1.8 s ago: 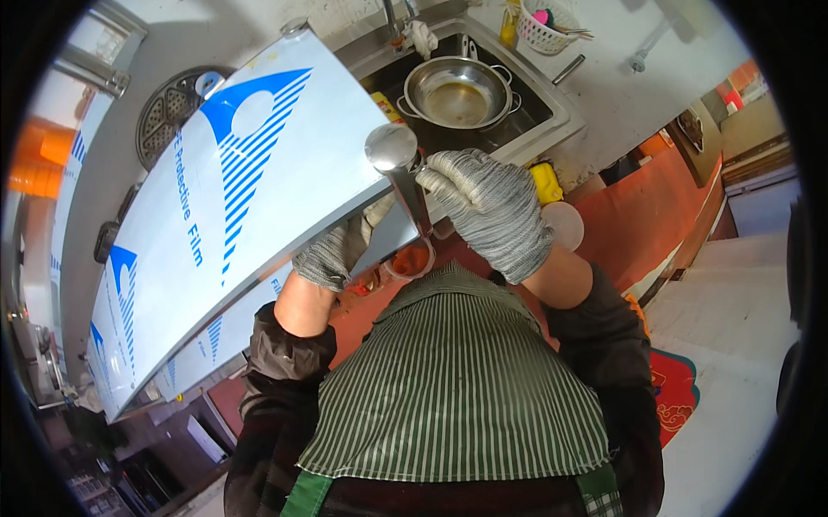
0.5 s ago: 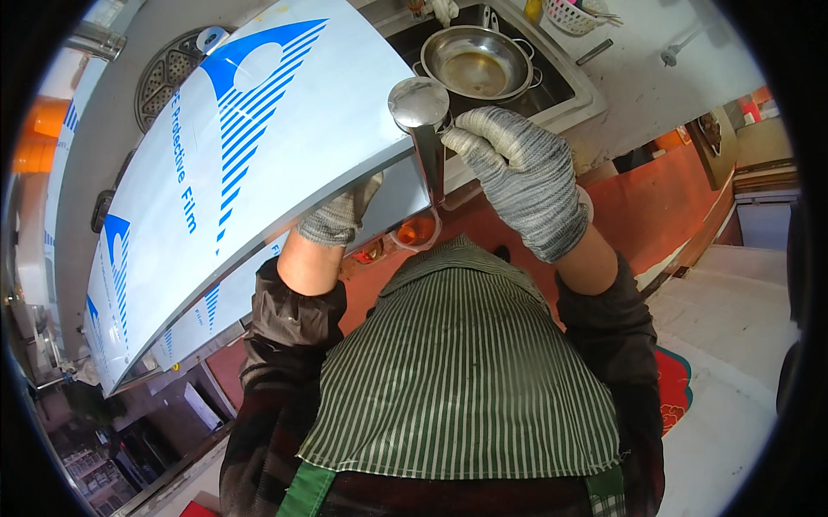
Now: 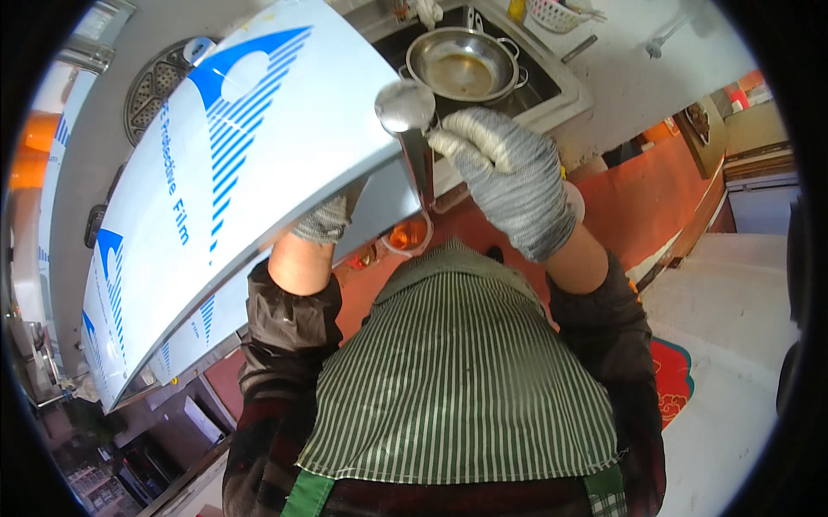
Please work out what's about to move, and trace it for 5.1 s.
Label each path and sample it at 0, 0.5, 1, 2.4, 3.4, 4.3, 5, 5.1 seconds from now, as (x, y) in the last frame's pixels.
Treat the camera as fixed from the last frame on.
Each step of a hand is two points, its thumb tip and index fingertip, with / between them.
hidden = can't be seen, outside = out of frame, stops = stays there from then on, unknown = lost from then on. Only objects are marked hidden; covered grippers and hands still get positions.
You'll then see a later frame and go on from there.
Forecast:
left hand: (321, 159)/(326, 146) (301, 175)/(311, 159) (289, 165)/(305, 146) (293, 130)/(317, 114) (311, 134)/(321, 107) unknown
right hand: (437, 144)/(440, 131) (446, 161)/(460, 151) (440, 141)/(444, 152) (439, 118)/(437, 153) (516, 212)/(495, 190) (511, 282)/(494, 274) (536, 242)/(528, 217) (530, 245)/(519, 222)

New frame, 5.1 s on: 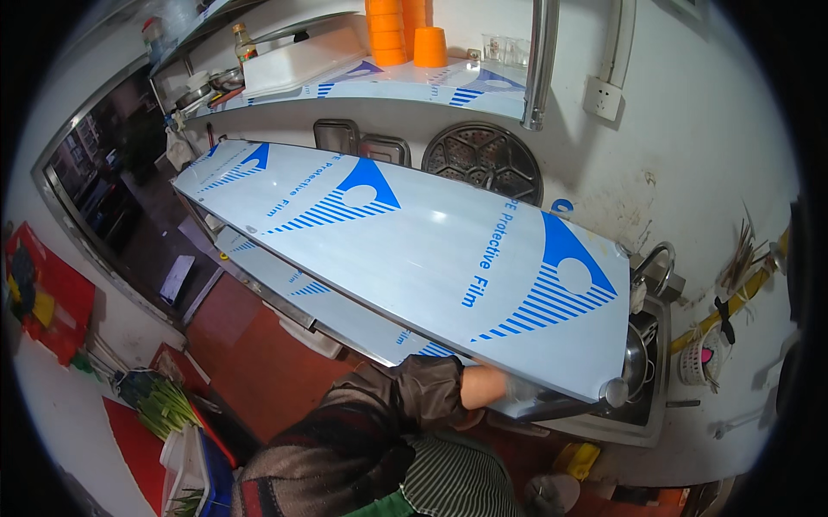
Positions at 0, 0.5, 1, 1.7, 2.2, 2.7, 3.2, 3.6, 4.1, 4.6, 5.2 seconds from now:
small metal hex key: hidden hidden hidden (588, 414) (595, 408) (601, 408) (600, 409) (591, 404) (589, 403) (594, 390) (594, 404)
right hand: (537, 495)/(548, 478) (524, 487)/(535, 472) (530, 481)/(543, 471) (583, 428)/(589, 430) (587, 427)/(598, 423) (599, 418)/(610, 409) (611, 419)/(603, 415) (592, 420)/(591, 409) (585, 419)/(593, 403) (562, 420)/(595, 392) (585, 424)/(612, 402)

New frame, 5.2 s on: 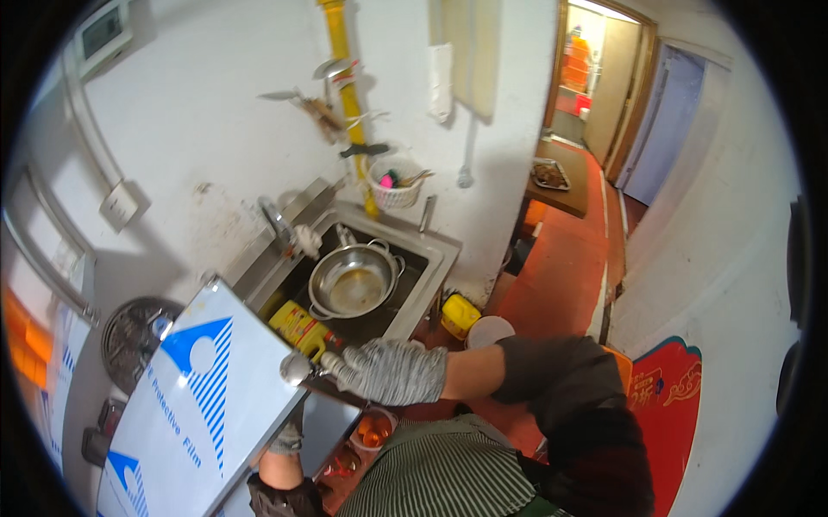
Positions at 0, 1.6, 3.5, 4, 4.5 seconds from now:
small metal hex key: (323, 372) (348, 367) (345, 371) (345, 365) (335, 372)
right hand: (344, 383)/(330, 350) (357, 347)/(372, 374) (355, 383)/(358, 372) (353, 353)/(358, 379) (344, 378)/(341, 365)

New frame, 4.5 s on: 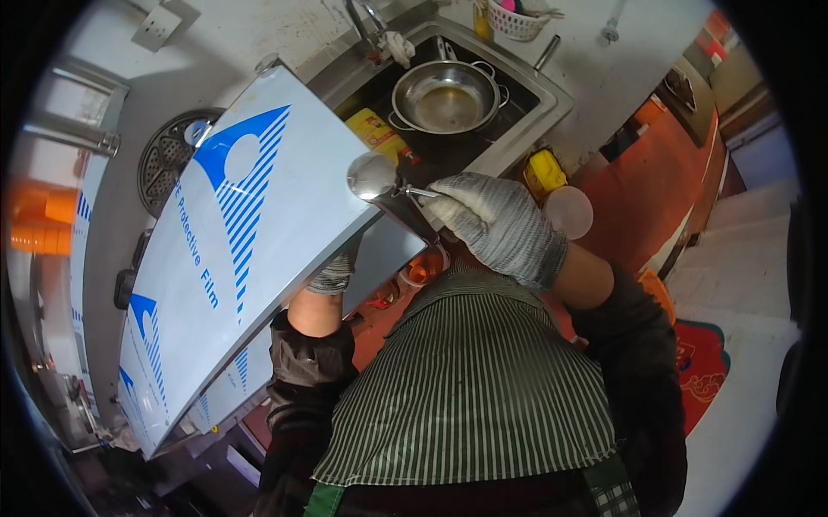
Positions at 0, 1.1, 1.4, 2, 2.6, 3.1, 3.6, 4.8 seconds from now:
left hand: (361, 199)/(343, 172) (339, 214)/(318, 188) (363, 200)/(343, 165) (340, 225)/(329, 205) (398, 250)/(395, 243) (394, 208)/(412, 192) (403, 200)/(413, 185) (336, 197)/(327, 177)
right hand: (435, 205)/(432, 186) (435, 185)/(428, 221) (434, 183)/(428, 218) (436, 182)/(427, 219) (432, 176)/(421, 223) (413, 153)/(419, 214) (433, 223)/(441, 199) (448, 206)/(451, 187)

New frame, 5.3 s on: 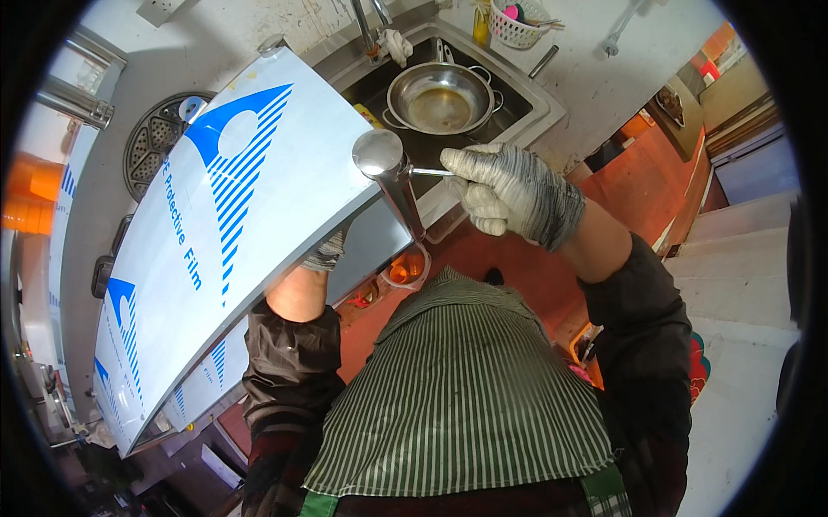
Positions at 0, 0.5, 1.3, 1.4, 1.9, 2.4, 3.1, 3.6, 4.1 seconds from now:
left hand: (324, 231)/(308, 205) (345, 192)/(331, 167) (312, 236)/(302, 215) (311, 239)/(302, 218) (302, 240)/(296, 223) (320, 223)/(313, 208) (409, 190)/(412, 166) (422, 199)/(421, 174) (426, 190)/(417, 148)
right hand: (449, 154)/(452, 191) (444, 166)/(433, 167) (447, 190)/(437, 185) (450, 189)/(444, 187) (448, 172)/(442, 186) (436, 176)/(434, 210) (434, 176)/(427, 175) (457, 201)/(470, 190) (442, 168)/(451, 190)

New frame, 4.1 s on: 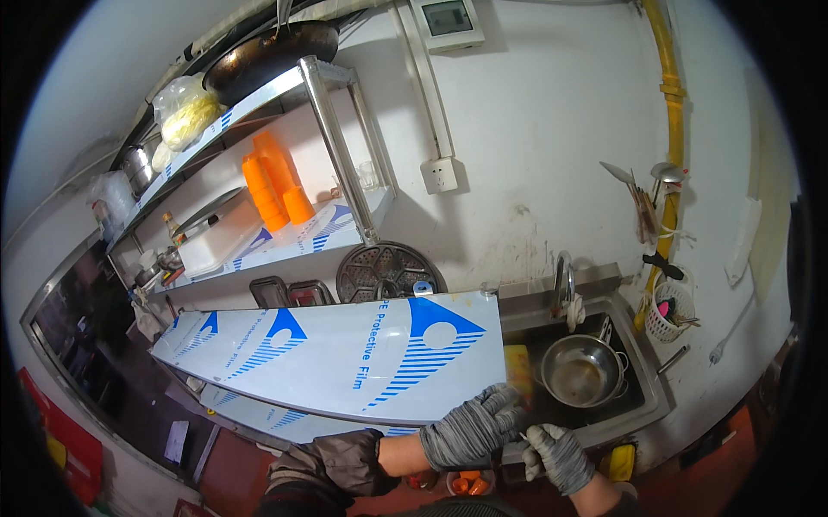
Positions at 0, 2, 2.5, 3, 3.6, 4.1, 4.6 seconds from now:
left hand: (512, 437)/(523, 412) (506, 434)/(521, 410) (508, 430)/(519, 403) (479, 425)/(480, 422) (463, 383)/(468, 384) (470, 384)/(476, 385) (472, 385)/(479, 387)
right hand: (529, 430)/(527, 445) (519, 437)/(522, 445) (520, 452)/(537, 441) (525, 446)/(540, 428) (528, 432)/(539, 437) (537, 427)/(536, 432) (543, 436)/(539, 418)

